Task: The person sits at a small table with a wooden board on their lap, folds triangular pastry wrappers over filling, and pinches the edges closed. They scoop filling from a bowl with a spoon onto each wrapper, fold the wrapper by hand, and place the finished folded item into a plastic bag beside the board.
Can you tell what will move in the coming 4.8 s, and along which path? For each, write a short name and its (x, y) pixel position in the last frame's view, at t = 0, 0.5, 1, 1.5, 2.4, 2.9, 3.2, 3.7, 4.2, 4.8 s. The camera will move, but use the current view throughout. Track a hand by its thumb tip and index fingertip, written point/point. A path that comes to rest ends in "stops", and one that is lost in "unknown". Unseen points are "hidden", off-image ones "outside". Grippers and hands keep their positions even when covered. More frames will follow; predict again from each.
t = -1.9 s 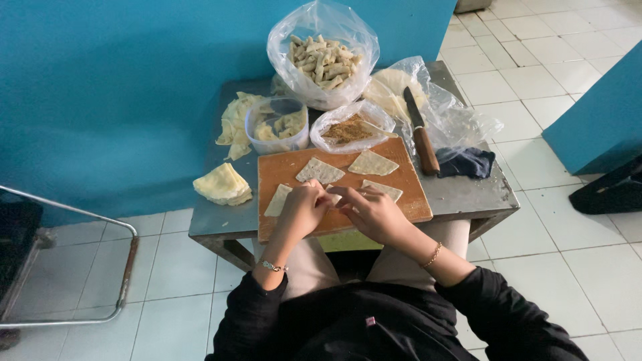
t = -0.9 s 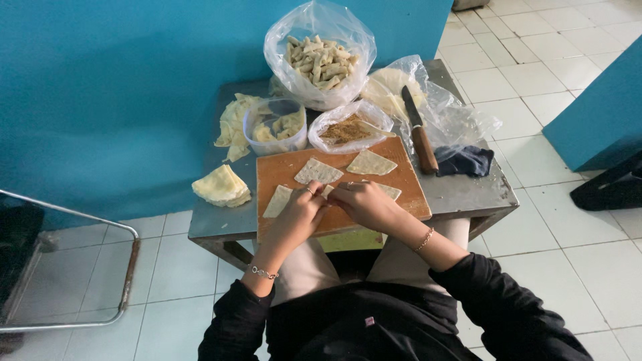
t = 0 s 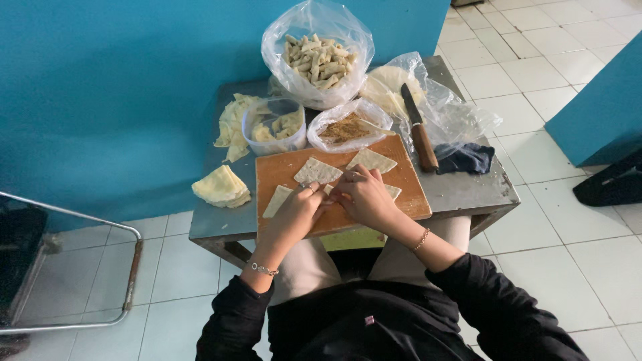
triangular pastry wrapper: (328, 193) (329, 191) (329, 191) (329, 188) (324, 181) (339, 86) (334, 76) hidden hidden hidden
white plastic spoon: (372, 124) (372, 124) (372, 124) (372, 124) (372, 124) (372, 122) (372, 121) (372, 120) (373, 122) (392, 173)
left hand: (325, 205)/(327, 196) (328, 196)/(326, 191) (319, 198)/(324, 194) (321, 192)/(324, 190) (317, 187)/(323, 177) (278, 196)/(276, 189) (278, 205)/(269, 201) (277, 211)/(268, 212) (278, 208)/(271, 198) (329, 203)/(331, 191)
right hand: (337, 201)/(333, 197) (334, 200)/(336, 195) (334, 201)/(334, 194) (339, 197)/(334, 191) (335, 188)/(331, 181) (346, 101)/(358, 100) (338, 79)/(337, 70) (385, 123)/(382, 120) (392, 120)/(392, 117) (421, 164)/(418, 161)

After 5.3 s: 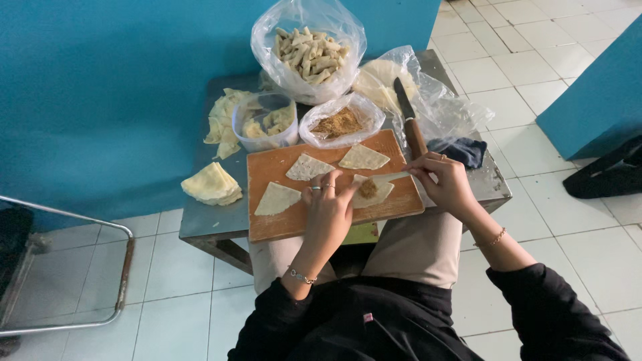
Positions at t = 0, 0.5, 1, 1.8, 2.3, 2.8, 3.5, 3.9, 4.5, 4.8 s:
white plastic spoon: (382, 178) (382, 177) (385, 165) (379, 160) (356, 128) stops
left hand: (349, 203)/(357, 183) (352, 211)/(361, 188) (346, 215)/(347, 206) (343, 207)/(338, 199) (352, 211)/(342, 208) (357, 204)/(352, 199) (363, 205)/(362, 190) (359, 207)/(368, 186) (364, 202)/(367, 186) (361, 190)/(364, 178)
right hand: (412, 169)/(407, 166) (412, 167)/(407, 165) (416, 159)/(410, 154) (411, 169)/(393, 158) (389, 145)/(385, 137) (383, 191)/(389, 187) (376, 186)/(378, 157) (378, 210)/(377, 154) (374, 193)/(364, 161) (369, 189)/(362, 163)

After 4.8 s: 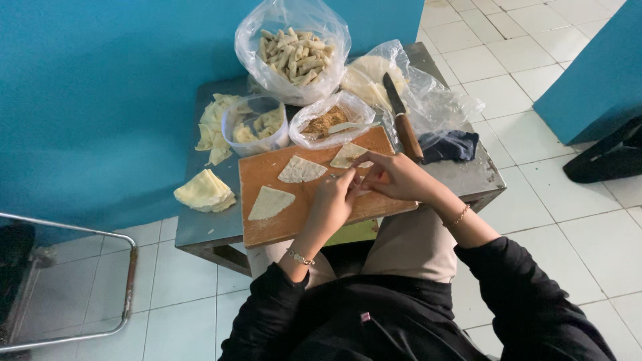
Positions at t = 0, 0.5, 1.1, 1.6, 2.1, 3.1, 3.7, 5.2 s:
triangular pastry wrapper: (359, 186) (358, 189) (357, 183) (354, 183) (354, 182) (350, 178) (344, 173) hidden
left hand: (356, 188)/(358, 176) (353, 187)/(350, 180) (348, 199)/(354, 189) (356, 188)/(352, 185) (351, 183)/(345, 181) (348, 183)/(346, 178) (342, 177)/(341, 172) (312, 186)/(302, 184)
right hand: (364, 187)/(356, 161) (364, 187)/(358, 180) (367, 197)/(364, 185) (363, 188)/(358, 183) (363, 193)/(358, 185) (357, 185)/(355, 177) (364, 178)/(344, 171) (373, 127)/(377, 124)

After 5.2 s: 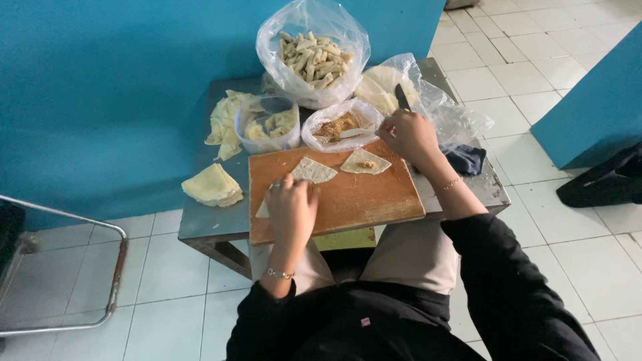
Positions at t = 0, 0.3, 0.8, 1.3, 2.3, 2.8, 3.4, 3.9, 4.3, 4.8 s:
left hand: (317, 189)/(307, 187) (336, 167)/(334, 167) (354, 158)/(354, 150) (355, 163)/(360, 152) (361, 164)/(366, 145) (367, 159)/(367, 141) (363, 152)/(359, 146) (351, 153)/(354, 151) (355, 147)/(352, 148) (349, 148)/(350, 149)
right hand: (380, 136)/(384, 134) (384, 165)/(392, 161) (379, 162)/(383, 144) (369, 160)/(369, 131) (369, 161)/(365, 142) (368, 156)/(365, 149) (367, 159)/(361, 154) (365, 154)/(362, 151) stops

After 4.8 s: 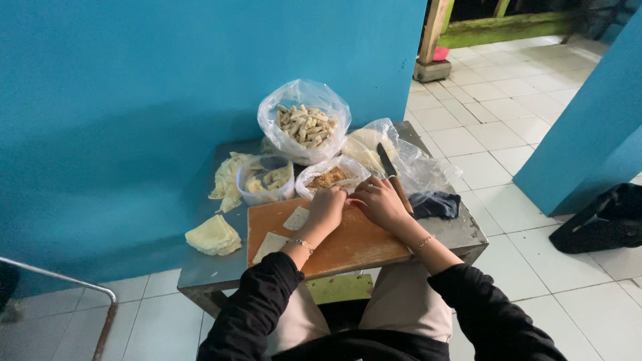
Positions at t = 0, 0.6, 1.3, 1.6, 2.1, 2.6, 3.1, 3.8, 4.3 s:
triangular pastry wrapper: (348, 201) (350, 195) (350, 192) (349, 191) (322, 96) hidden hidden hidden hidden
white plastic spoon: (347, 182) (347, 182) (347, 182) (347, 182) (347, 182) (349, 190) (350, 192) (362, 200) (332, 232)
left hand: (341, 200)/(341, 201) (338, 194)/(340, 195) (295, 214)/(291, 213) (293, 216)/(290, 214) (291, 233)/(288, 231) (289, 228)/(281, 225) (297, 245)/(288, 240) (302, 251)/(295, 244) (300, 248)/(290, 238)
right hand: (356, 205)/(352, 200) (353, 200)/(348, 196) (352, 194)/(348, 191) (353, 191)/(349, 186) (330, 114)/(327, 106) (360, 186)/(357, 180) (372, 188)/(358, 183) (380, 190)/(374, 191) (353, 223)/(344, 217)

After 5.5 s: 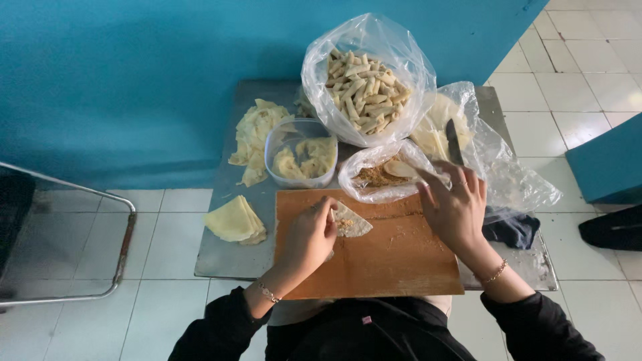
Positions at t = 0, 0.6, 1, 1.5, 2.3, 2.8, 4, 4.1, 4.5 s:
triangular pastry wrapper: (349, 221) (350, 222) (347, 220) (346, 219) (344, 215) (342, 214) stops
left hand: (332, 223)/(333, 209) (340, 225)/(344, 209) (336, 235)/(345, 211) (332, 237)/(346, 216) (331, 228)/(343, 209) (342, 229)/(348, 220) (331, 226)/(338, 217) (331, 229)/(338, 217) (337, 217)/(339, 215)
right hand: (421, 189)/(420, 177) (361, 225)/(365, 216) (362, 225)/(367, 197) (362, 228)/(360, 211) (349, 238)/(350, 205) (352, 231)/(348, 213) (351, 227)/(346, 218) stops

